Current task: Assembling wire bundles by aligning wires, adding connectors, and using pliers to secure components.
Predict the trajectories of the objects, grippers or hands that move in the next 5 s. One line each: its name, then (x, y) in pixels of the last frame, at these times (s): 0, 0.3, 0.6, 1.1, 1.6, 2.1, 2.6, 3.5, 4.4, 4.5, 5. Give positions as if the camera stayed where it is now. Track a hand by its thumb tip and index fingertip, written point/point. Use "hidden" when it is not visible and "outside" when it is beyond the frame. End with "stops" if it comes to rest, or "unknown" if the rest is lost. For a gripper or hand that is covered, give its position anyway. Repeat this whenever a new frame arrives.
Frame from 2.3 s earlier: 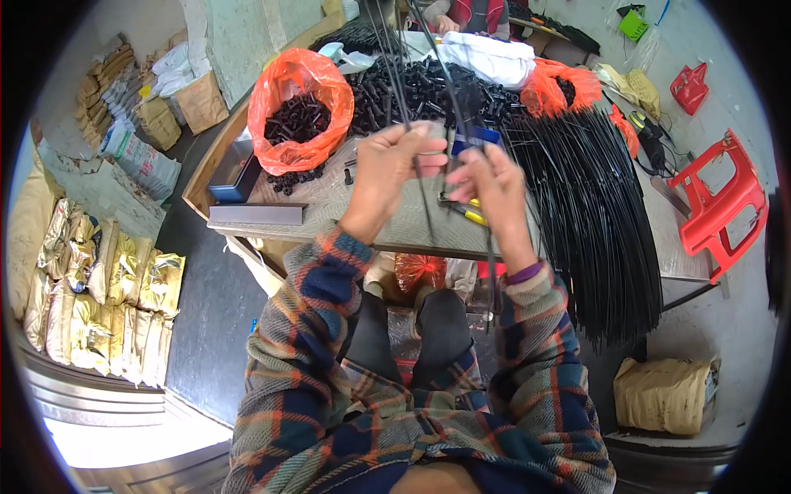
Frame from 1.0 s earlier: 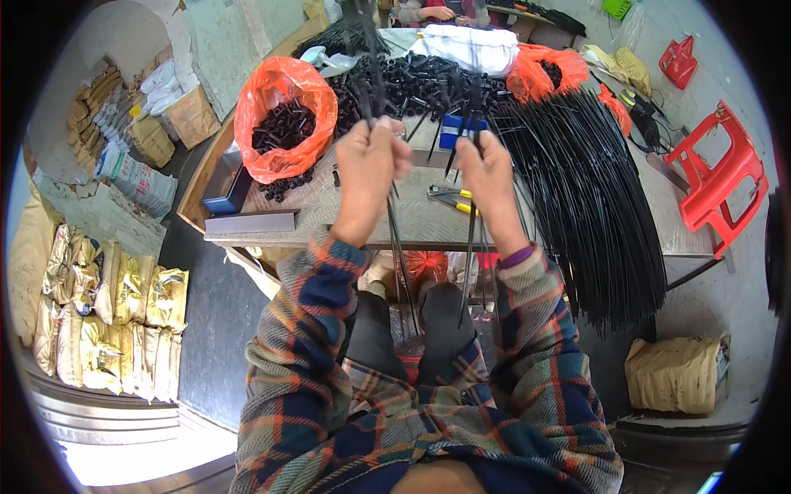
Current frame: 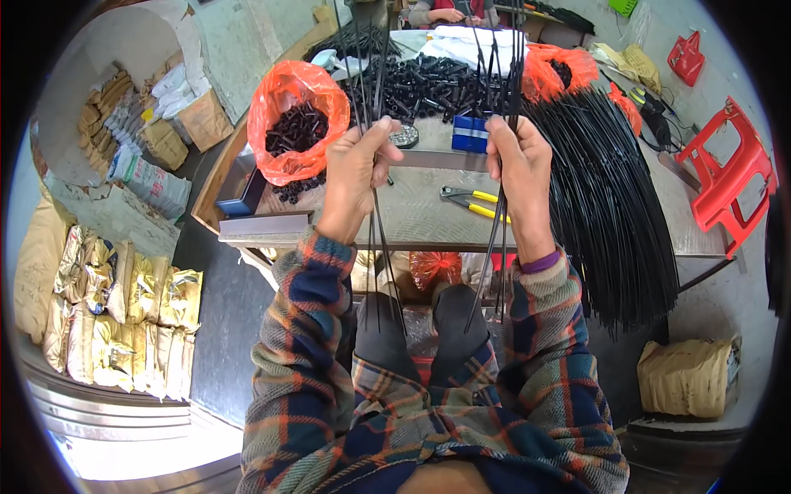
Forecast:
bundle of thin black ribs: (439, 148) (444, 153) (448, 152) (445, 169) (398, 164) (456, 165) (431, 163) (434, 162) (416, 165) (428, 174) (395, 222)
left hand: (384, 119)/(398, 130) (398, 128)/(407, 139) (404, 132)/(410, 141) (420, 120)/(426, 130) (389, 113)/(407, 115) (436, 122)/(463, 131) (416, 129)/(439, 126) (445, 140)/(438, 128) (425, 141)/(415, 122) (432, 140)/(422, 122) (406, 183)/(410, 167)
right hand: (492, 121)/(491, 141) (495, 122)/(490, 136) (499, 114)/(500, 136) (432, 160)/(430, 166) (590, 97)/(582, 127) (451, 150)/(450, 167) (435, 180)/(438, 187) (458, 174)/(445, 183) (464, 178)/(456, 177) (431, 199)/(421, 203) (406, 268)/(382, 263)

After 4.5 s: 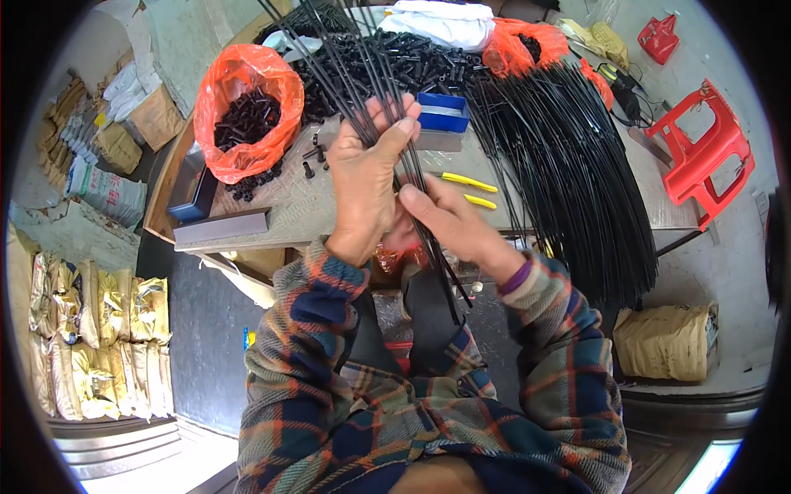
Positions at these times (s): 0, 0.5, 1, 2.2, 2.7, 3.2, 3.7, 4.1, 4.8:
bundle of thin black ribs: (402, 161) (369, 220) (393, 197) (379, 219) (391, 194) (389, 206) (389, 216) (383, 226) (382, 226)
left hand: (406, 122)/(394, 101) (379, 173)/(381, 153) (417, 180)/(423, 156) (374, 256)/(387, 190) (398, 248)/(409, 197) (379, 237)/(407, 201) (379, 224)/(400, 190) (370, 228)/(393, 191) (369, 222)/(394, 190)
right hand: (406, 189)/(394, 192) (387, 274)/(357, 268) (414, 258)/(387, 256) (381, 279)/(373, 277) (425, 216)/(426, 214) (446, 114)/(445, 114) (425, 99)/(423, 97) (420, 132)/(417, 132) (415, 130)/(410, 132)

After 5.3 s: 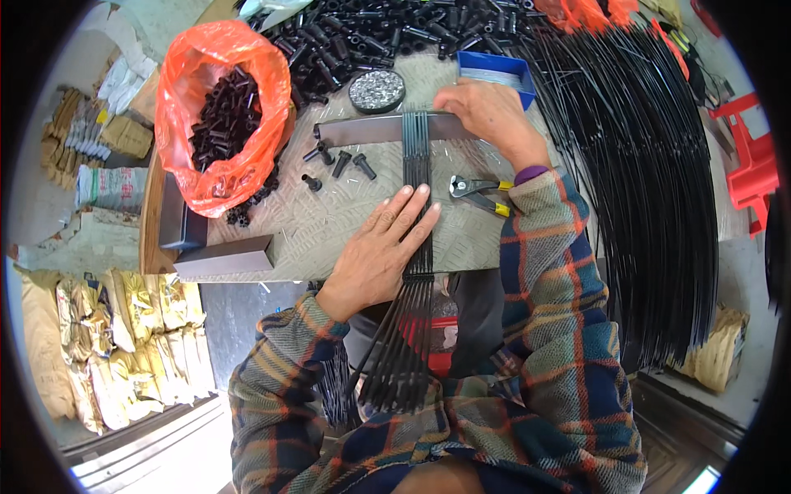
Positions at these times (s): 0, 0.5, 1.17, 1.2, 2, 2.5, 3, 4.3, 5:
bundle of thin black ribs: (418, 257) (425, 257) (422, 256) (421, 254) (422, 254) (422, 254) (420, 259) (423, 235) (411, 342)
left hand: (403, 255)/(436, 204) (406, 259)/(438, 205) (417, 274)/(437, 209) (421, 278)/(436, 213) unknown
right hand: (454, 104)/(447, 108) (444, 101)/(440, 98) (498, 75)/(498, 74) (499, 75)/(500, 76) (466, 107)/(456, 105) (461, 107)/(453, 105) (455, 104)/(448, 105) (503, 67)/(504, 70) (516, 355)/(499, 363)

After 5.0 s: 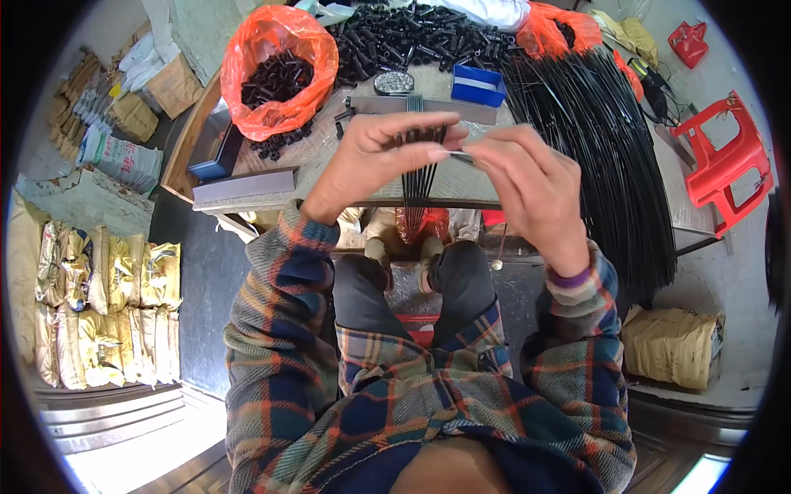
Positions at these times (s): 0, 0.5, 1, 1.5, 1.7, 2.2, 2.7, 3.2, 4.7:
bundle of thin black ribs: (418, 185) (419, 179) (418, 184) (414, 183) (414, 181) (420, 183) (438, 192) (434, 194) (417, 268)
short silver wire: (455, 153) (445, 130) (452, 148) (429, 152) (416, 151) (402, 160) (531, 170) hidden hidden
left hand: (438, 160)/(453, 118) (435, 141)/(450, 119) (440, 169)/(450, 144) (442, 193)/(447, 143) (434, 191)/(439, 142) (438, 217)/(452, 154) (439, 213)/(440, 162) (445, 210)/(446, 160) (430, 309)/(430, 304)
right hand: (488, 155)/(477, 142) (472, 142)/(460, 123) (484, 146)/(481, 132) (463, 153)/(453, 132) (467, 149)/(439, 129) (437, 177)/(422, 141) (482, 163)/(480, 143) (484, 179)/(475, 158) (416, 321)/(410, 312)

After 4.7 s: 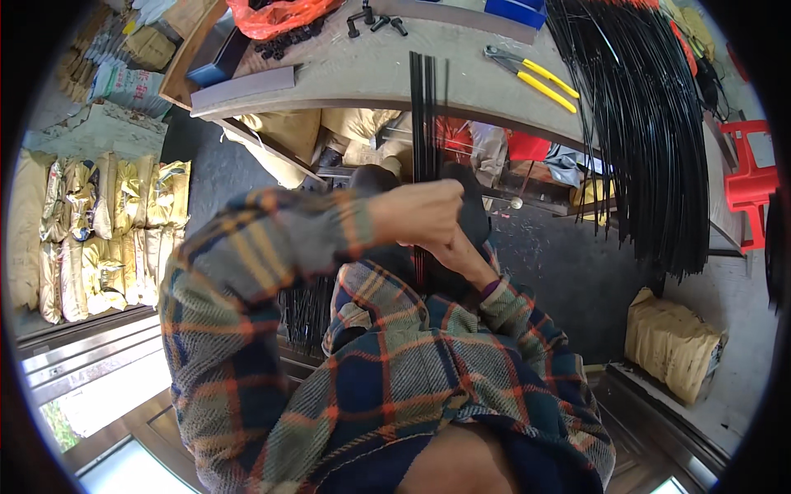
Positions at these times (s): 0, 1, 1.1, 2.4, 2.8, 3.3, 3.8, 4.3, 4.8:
bundle of thin black ribs: (425, 179) (406, 259) (406, 259) (396, 228) (403, 257) (417, 261) (423, 259) (420, 271) (418, 270)
black plastic flanged cap: (398, 25) (398, 25) (398, 25) (398, 25) (405, 26) (443, 125) (440, 137) (429, 149) (422, 147)
black plastic tube connector: hidden hidden hidden outside outside (486, 106) (474, 114) (460, 121) (449, 118)
short silver wire: hidden (398, 146) (399, 146) (400, 136) (408, 151) (434, 146) (449, 162) (452, 175) (453, 177)
short silver wire: hidden (395, 155) (396, 156) (398, 144) (406, 157) (432, 155) (451, 171) (450, 184) (449, 184)
left hand: (434, 228)/(434, 222) (413, 161)/(433, 152) (414, 160)/(434, 151) (409, 153)/(422, 150) (415, 165)/(427, 164) (412, 155)/(432, 162) (427, 179)/(432, 176) (431, 193)/(423, 163) unknown
right hand: (416, 241)/(411, 230) (436, 143)/(433, 143) (436, 141)/(435, 142) outside (410, 27)/(426, 22) (451, 115)/(442, 109) (438, 115)/(428, 118) (421, 130)/(423, 130) (407, 131)/(423, 129)

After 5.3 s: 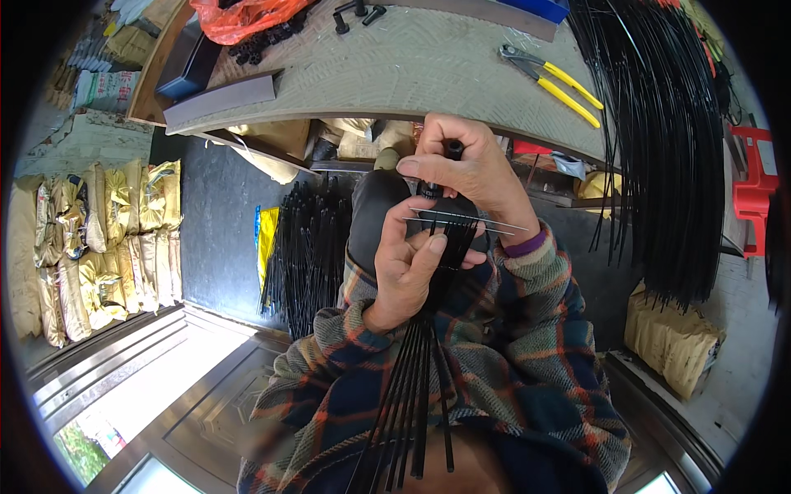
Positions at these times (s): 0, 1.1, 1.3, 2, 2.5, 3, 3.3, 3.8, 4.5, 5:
bundle of thin black ribs: (425, 319) (417, 318) (417, 315) (416, 320) (419, 320) (422, 322) (422, 323) (417, 322) (404, 327) (413, 324)
black plastic flanged cap: (430, 189) (409, 186) (410, 185) (402, 193) (393, 201) (392, 205) (388, 205) (400, 210) (435, 201) (424, 198)
black plastic tube connector: (454, 149) (496, 217) (497, 215) (461, 228) (466, 239) (458, 241) (459, 249) (457, 239) (433, 142) (416, 144)
short silver wire: (467, 217) (432, 195) (432, 194) (436, 203) (427, 209) (427, 213) (427, 215) (434, 208) (417, 220) (412, 207)
short silver wire: (460, 225) (428, 205) (425, 205) (431, 214) (427, 217) (425, 220) (424, 222) (436, 215) (415, 227) (410, 215)
left hand: (437, 236)/(427, 200) (417, 221)/(405, 191) (418, 220)/(403, 192) (414, 231)/(394, 202) (398, 230)/(383, 209) (389, 230)/(390, 206) (386, 228)/(388, 205) (399, 229)/(397, 195) (427, 233)/(422, 210) (424, 226)/(413, 187)
right hand: (403, 168)/(438, 167) (496, 183)/(476, 186) (482, 191)/(478, 193) (423, 226)/(425, 215) (415, 241)/(415, 231) (410, 245)/(409, 226) (410, 245)/(410, 233) (419, 236)/(416, 225) (412, 180)/(392, 132) (386, 171)/(396, 133)

